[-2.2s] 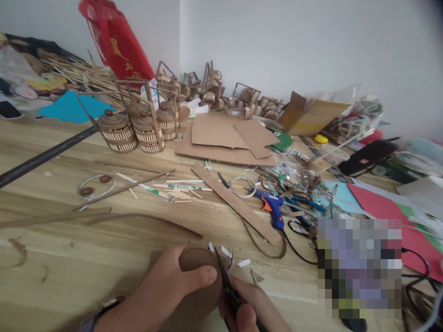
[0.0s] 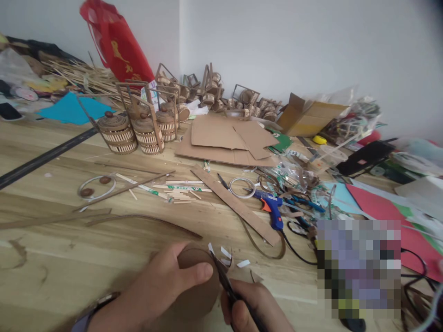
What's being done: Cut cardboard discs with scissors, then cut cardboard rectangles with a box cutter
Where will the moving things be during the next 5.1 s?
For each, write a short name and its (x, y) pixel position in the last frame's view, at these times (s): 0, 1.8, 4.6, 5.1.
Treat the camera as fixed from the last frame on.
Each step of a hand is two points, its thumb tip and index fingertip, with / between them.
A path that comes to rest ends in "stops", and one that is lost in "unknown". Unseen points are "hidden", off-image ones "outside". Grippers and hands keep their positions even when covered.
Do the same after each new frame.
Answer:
brown cardboard disc: (197, 279) (200, 268) (198, 274) (197, 274)
black-handled scissors: (231, 295) (239, 290) hidden hidden

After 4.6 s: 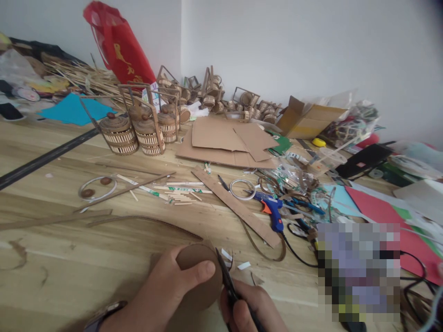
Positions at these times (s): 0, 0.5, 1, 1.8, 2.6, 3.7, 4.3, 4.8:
brown cardboard disc: (199, 276) (198, 276) (196, 274) (199, 280) (199, 281) (201, 285) (202, 287) (201, 289)
left hand: (215, 262)/(211, 253) (212, 264)/(208, 255) (210, 259)/(204, 248) (215, 266)/(213, 257) (214, 267)/(211, 257) (214, 266)/(211, 256) (218, 270)/(219, 270) (217, 271)/(215, 265)

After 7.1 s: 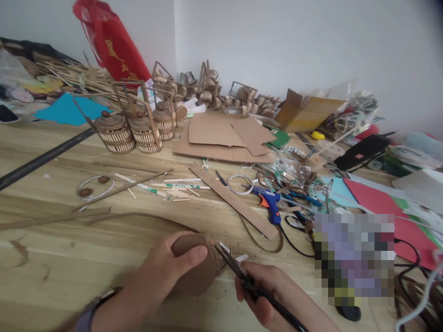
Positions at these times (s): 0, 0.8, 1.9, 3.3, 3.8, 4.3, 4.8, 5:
brown cardboard disc: (194, 264) (199, 277) (200, 282) stops
black-handled scissors: (253, 287) (244, 290) (240, 291) hidden (239, 292) stops
left hand: (208, 245)/(205, 241) (214, 261)/(215, 260) (215, 265)/(217, 267) (213, 267)/(214, 261) (214, 268)/(217, 263) stops
right hand: (245, 293)/(242, 306) (227, 311)/(237, 311) (218, 309)/(229, 311) unknown

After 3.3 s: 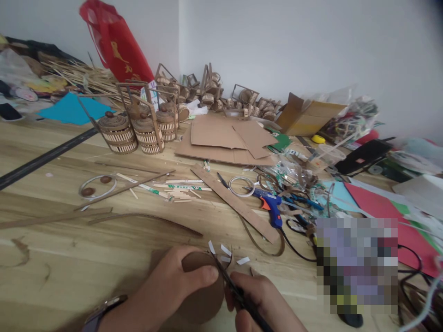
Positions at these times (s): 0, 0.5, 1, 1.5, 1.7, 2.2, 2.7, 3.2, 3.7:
brown cardboard disc: (201, 286) (202, 286) (202, 287) (201, 288) (201, 288) (200, 288) (199, 289) (197, 274) (199, 276)
left hand: (215, 270)/(215, 263) (216, 271)/(218, 266) (216, 272)/(218, 265) (217, 272)/(218, 266) (216, 272)/(219, 267) (215, 273)/(215, 263) (215, 274)/(215, 260) (210, 254)/(202, 243) (213, 260)/(209, 250)

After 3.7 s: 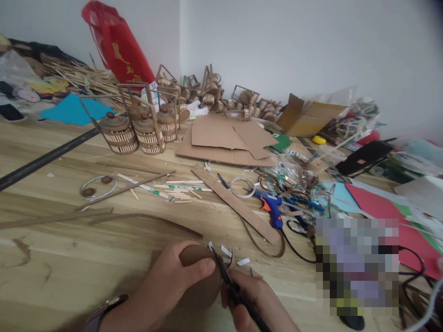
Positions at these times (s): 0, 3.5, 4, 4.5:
brown cardboard disc: (199, 277) (198, 285) (197, 287) (197, 277)
left hand: (213, 261)/(209, 251) (212, 273)/(209, 258) (214, 277)/(212, 261) (212, 260)/(206, 257)
right hand: (233, 312)/(225, 311) (228, 319)/(238, 321) unknown

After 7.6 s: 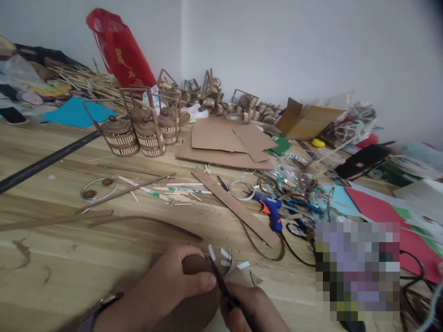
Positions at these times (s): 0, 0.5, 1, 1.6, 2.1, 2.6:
brown cardboard disc: (199, 290) (198, 291) (198, 292) (196, 248) (158, 222) (143, 232)
black-handled scissors: hidden (229, 299) (238, 290) (266, 273) (225, 276) (245, 249)
left hand: (213, 276)/(210, 260) (214, 280)/(214, 267) (215, 273)/(212, 261) (199, 243)/(195, 217) (159, 219)/(164, 197) (167, 271)/(169, 249)

